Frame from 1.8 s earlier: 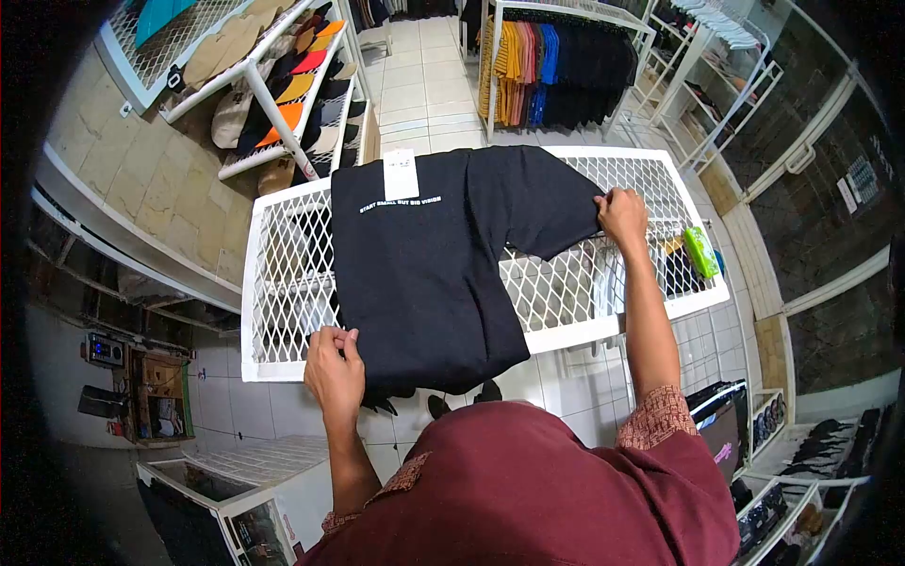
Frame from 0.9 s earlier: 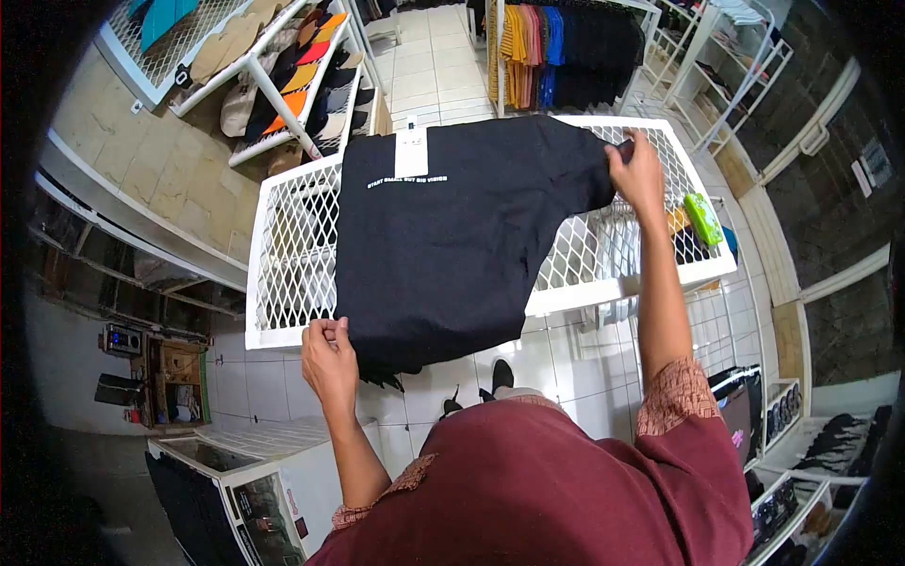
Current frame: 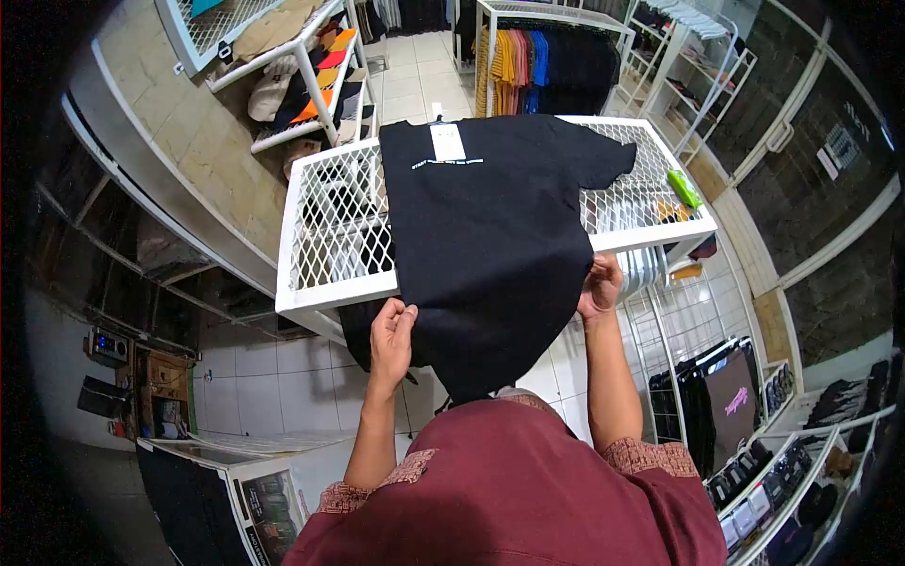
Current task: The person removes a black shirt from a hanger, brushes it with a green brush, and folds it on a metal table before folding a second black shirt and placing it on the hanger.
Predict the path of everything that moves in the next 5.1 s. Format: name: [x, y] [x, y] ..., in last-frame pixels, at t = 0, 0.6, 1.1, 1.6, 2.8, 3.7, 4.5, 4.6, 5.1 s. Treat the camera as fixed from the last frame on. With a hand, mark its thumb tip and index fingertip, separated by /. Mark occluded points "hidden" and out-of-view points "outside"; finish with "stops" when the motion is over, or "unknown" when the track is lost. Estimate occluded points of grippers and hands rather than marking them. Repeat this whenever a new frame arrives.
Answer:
black T-shirt with white lettering: [478, 241] [483, 239] [504, 215] [510, 211] [499, 235] [447, 236] [461, 236] [466, 236] [470, 265]
left hand: [411, 305]/[407, 321] [432, 329]/[423, 333] [432, 309]/[409, 296] [488, 293]/[475, 274] [452, 129]/[440, 125] [330, 87]/[319, 88] [364, 280]/[356, 289] [346, 276]/[350, 283] [360, 298]/[377, 295]
right hand: [596, 252]/[583, 249] [555, 241]/[574, 224] [379, 154]/[402, 139] [449, 107]/[453, 116] [488, 141]/[492, 144] [501, 132]/[514, 132] [597, 212]/[607, 215] [608, 205]/[615, 211] [598, 220]/[601, 203]

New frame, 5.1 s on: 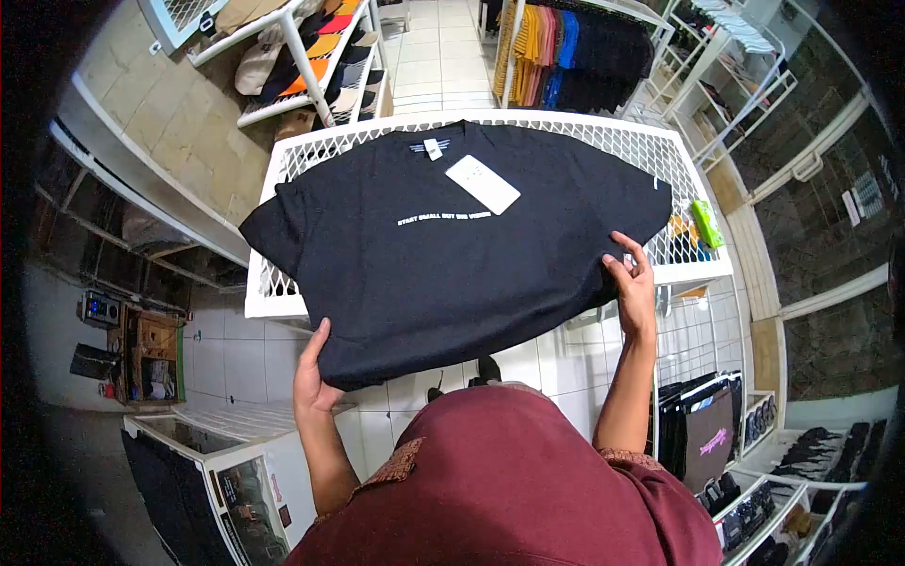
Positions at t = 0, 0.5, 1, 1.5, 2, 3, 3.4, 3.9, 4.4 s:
black T-shirt with white lettering: [455, 276] [453, 278] [463, 212] [468, 193] [472, 200] [473, 200] [480, 199] [471, 205] [471, 205]
left hand: [325, 321]/[345, 314] [291, 317]/[310, 302] [274, 183]/[287, 171] [337, 94]/[343, 110] [358, 172]/[346, 171] [318, 289]/[311, 264] [328, 332]/[300, 313] [544, 330]/[542, 330] [588, 297]/[588, 295]
right hand: [604, 257]/[610, 235] [613, 241]/[620, 219] [641, 152]/[652, 124] [598, 90]/[623, 91] [592, 146]/[611, 132] [639, 254]/[647, 240] [643, 302]/[664, 286] [604, 314]/[608, 306] [600, 312]/[605, 293]

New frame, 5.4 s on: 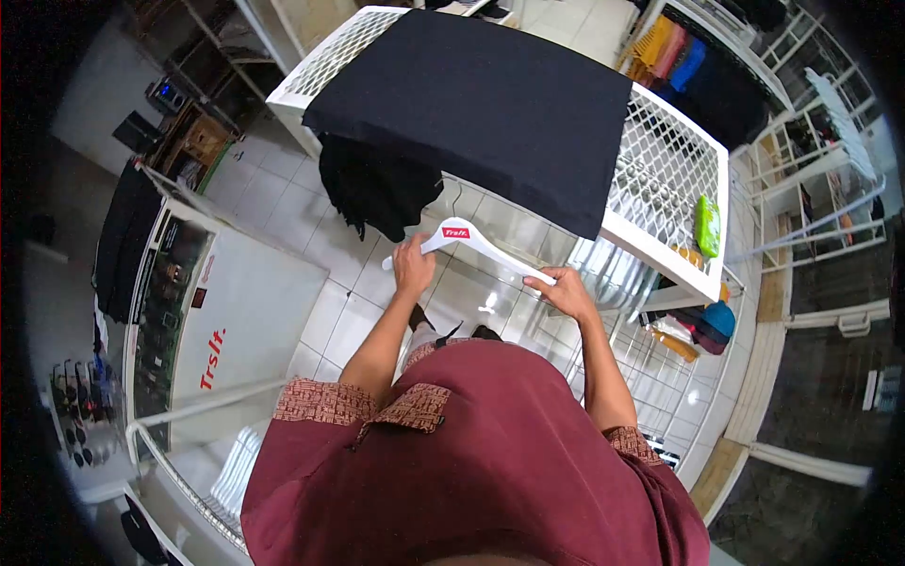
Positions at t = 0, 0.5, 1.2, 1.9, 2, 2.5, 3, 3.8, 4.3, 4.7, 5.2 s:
black T-shirt with white lettering: [488, 110] [488, 110] [489, 108] [488, 104] [487, 102] [482, 100] [487, 103] [503, 115] [491, 107] [499, 113] [507, 112]
white hanger with red logo: [458, 235] [436, 233] [443, 180] [390, 183] [384, 181] [400, 140] [526, 182] [531, 168] hidden hidden hidden
left hand: [431, 252]/[424, 232] [396, 250]/[398, 229] [346, 136]/[352, 125] [350, 104]/[356, 103] [347, 99]/[354, 97] [336, 99]/[341, 96] [335, 112]/[341, 109] [391, 81]/[392, 71] [397, 81]/[394, 66] [405, 87]/[393, 76] [408, 101]/[419, 45]
right hand: [525, 280]/[531, 284] [487, 255]/[475, 229] [481, 219]/[477, 195] [432, 206]/[423, 182] [429, 203]/[417, 178] [472, 175]/[484, 148] [494, 143]/[501, 105] [602, 199]/[618, 179] [510, 115]/[523, 114] [489, 118]/[518, 120] [485, 129]/[550, 98]

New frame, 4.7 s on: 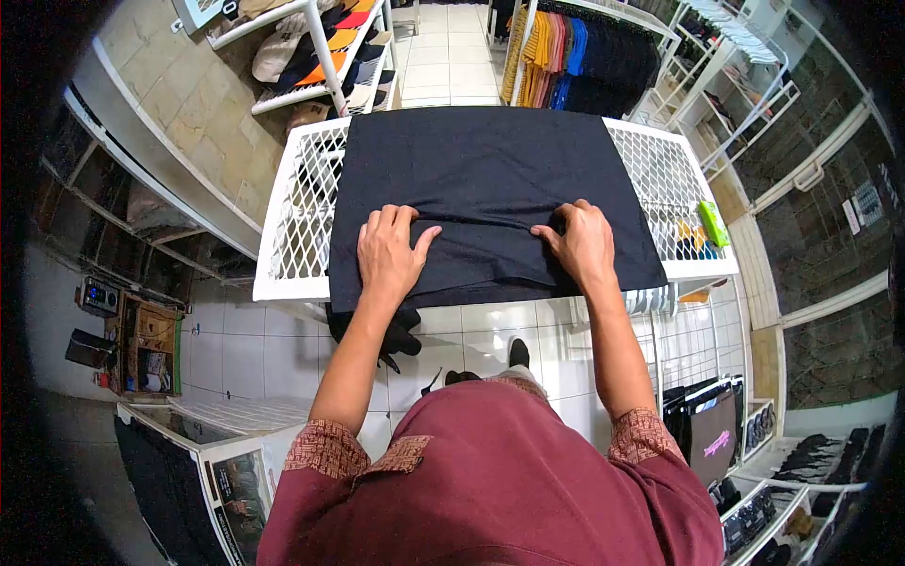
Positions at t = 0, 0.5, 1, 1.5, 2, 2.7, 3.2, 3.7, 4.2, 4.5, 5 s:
black T-shirt with white lettering: [484, 195] [486, 188] [486, 192] [486, 200] [480, 232] [479, 211] [477, 195] [477, 192] [476, 216] [471, 229] [466, 207]
left hand: [435, 228]/[410, 219] [439, 240]/[405, 165] [345, 243]/[323, 237] [311, 258]/[309, 267] [318, 344]/[310, 349] [441, 248]/[414, 211] [440, 260]/[407, 183] [385, 293]/[388, 285] [387, 343]/[378, 341] [429, 289]/[410, 279] [440, 263]/[405, 191]
right hand: [538, 229]/[563, 220] [534, 240]/[562, 176] [632, 233]/[656, 226] [662, 250]/[666, 255] [655, 312]/[663, 310] [544, 243]/[569, 208] [546, 257]/[564, 175] [560, 292]/[557, 269] [564, 324]/[567, 321] [539, 262]/[550, 257] [526, 230]/[558, 191]

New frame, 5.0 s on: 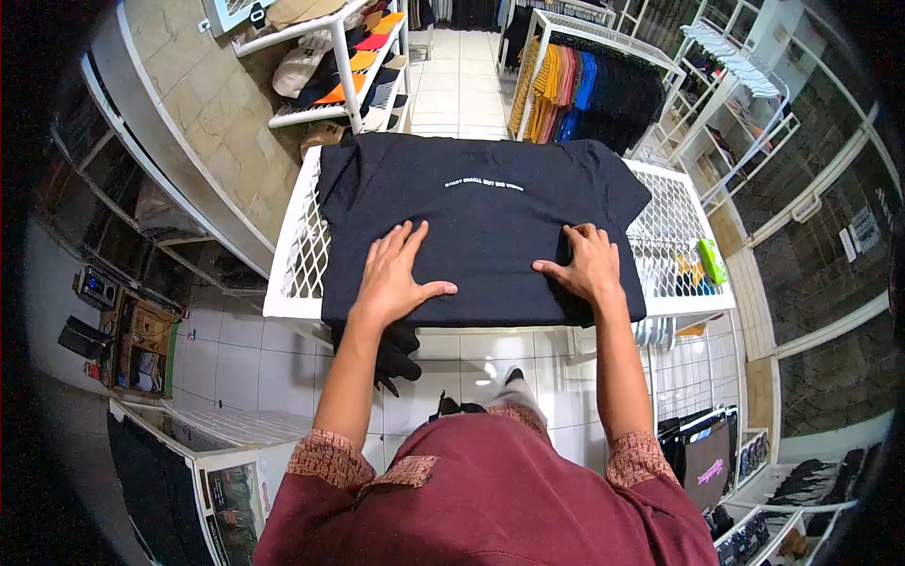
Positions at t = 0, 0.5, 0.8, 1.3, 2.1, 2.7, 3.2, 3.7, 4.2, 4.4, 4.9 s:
black T-shirt with white lettering: [481, 241] [469, 233] [466, 224] [465, 195] [401, 239] [373, 273] [370, 274] [377, 272] [367, 301] [362, 322] [420, 374]
white hanger with red logo: hidden hidden hidden [479, 72] [366, 41] [314, 90] [329, 108] [336, 105] [317, 107] [316, 119] [370, 136]
left hand: [454, 293]/[422, 221] [453, 296]/[420, 221] [454, 294]/[421, 223] [452, 297]/[423, 221] [332, 86]/[315, 82] [287, 141]/[274, 135] [314, 158]/[296, 161] [317, 158]/[300, 154] [286, 165]/[268, 154] [276, 184]/[260, 166] [295, 245]/[262, 193]
right hand: [536, 265]/[568, 228] [498, 155]/[504, 145] [471, 136]/[479, 141] [485, 21]/[482, 26] [382, 67]/[400, 63] [317, 146]/[348, 136] [354, 153]/[353, 153] [380, 163]/[395, 160] [424, 150]/[387, 120] [389, 185]/[333, 166] [511, 204]/[524, 158]

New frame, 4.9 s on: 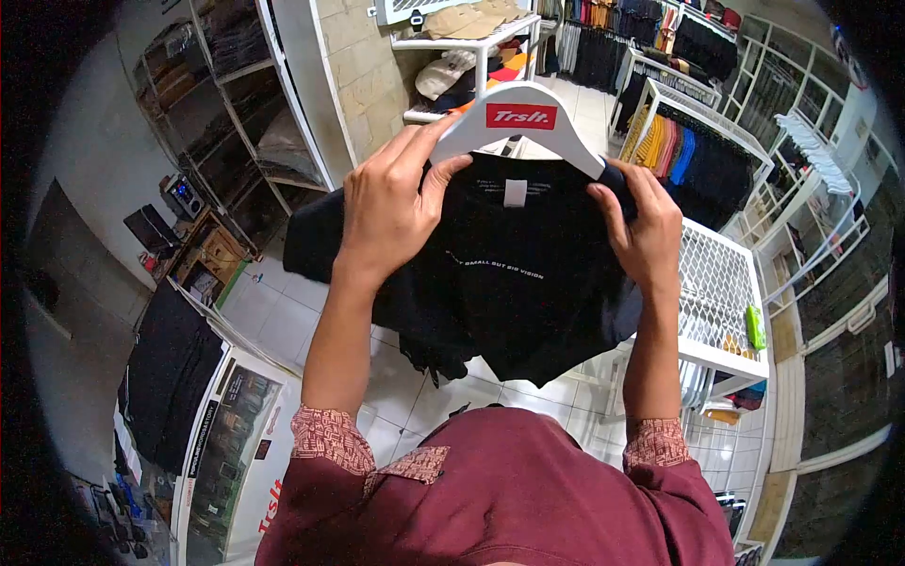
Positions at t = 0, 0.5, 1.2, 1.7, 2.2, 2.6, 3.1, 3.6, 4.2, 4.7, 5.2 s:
black T-shirt with white lettering: [502, 283] [681, 370] [683, 422] [575, 470] [476, 486] [423, 470] [403, 468] [403, 465] [412, 464] [397, 465] [357, 450]
white hanger with red logo: [520, 117] [705, 282] [677, 352] [519, 431] [407, 455] [349, 455] [335, 460] [334, 457] [364, 457] [368, 467] [378, 469]
green brush: [755, 325] [755, 325] [759, 314] [592, 388] [475, 429] [466, 392] [458, 362] [451, 361] [412, 388] [394, 394] [401, 404]
left hand: [460, 158]/[450, 123] [722, 297]/[715, 264] [690, 354]/[673, 347] [537, 416]/[512, 433] [413, 445]/[403, 456] [354, 447]/[351, 454] [338, 452]/[340, 458] [339, 449]/[339, 456] [379, 451]/[368, 437] [362, 472]/[367, 439] [369, 474]/[377, 444]
right hand: [593, 188]/[606, 163] [737, 328]/[748, 313] [754, 318]/[768, 301] [584, 405]/[615, 359] [479, 451]/[479, 403] [455, 408]/[471, 362] [443, 376]/[463, 333] [439, 375]/[456, 329] [415, 406]/[407, 354] [402, 412]/[386, 369] [409, 424]/[388, 384]

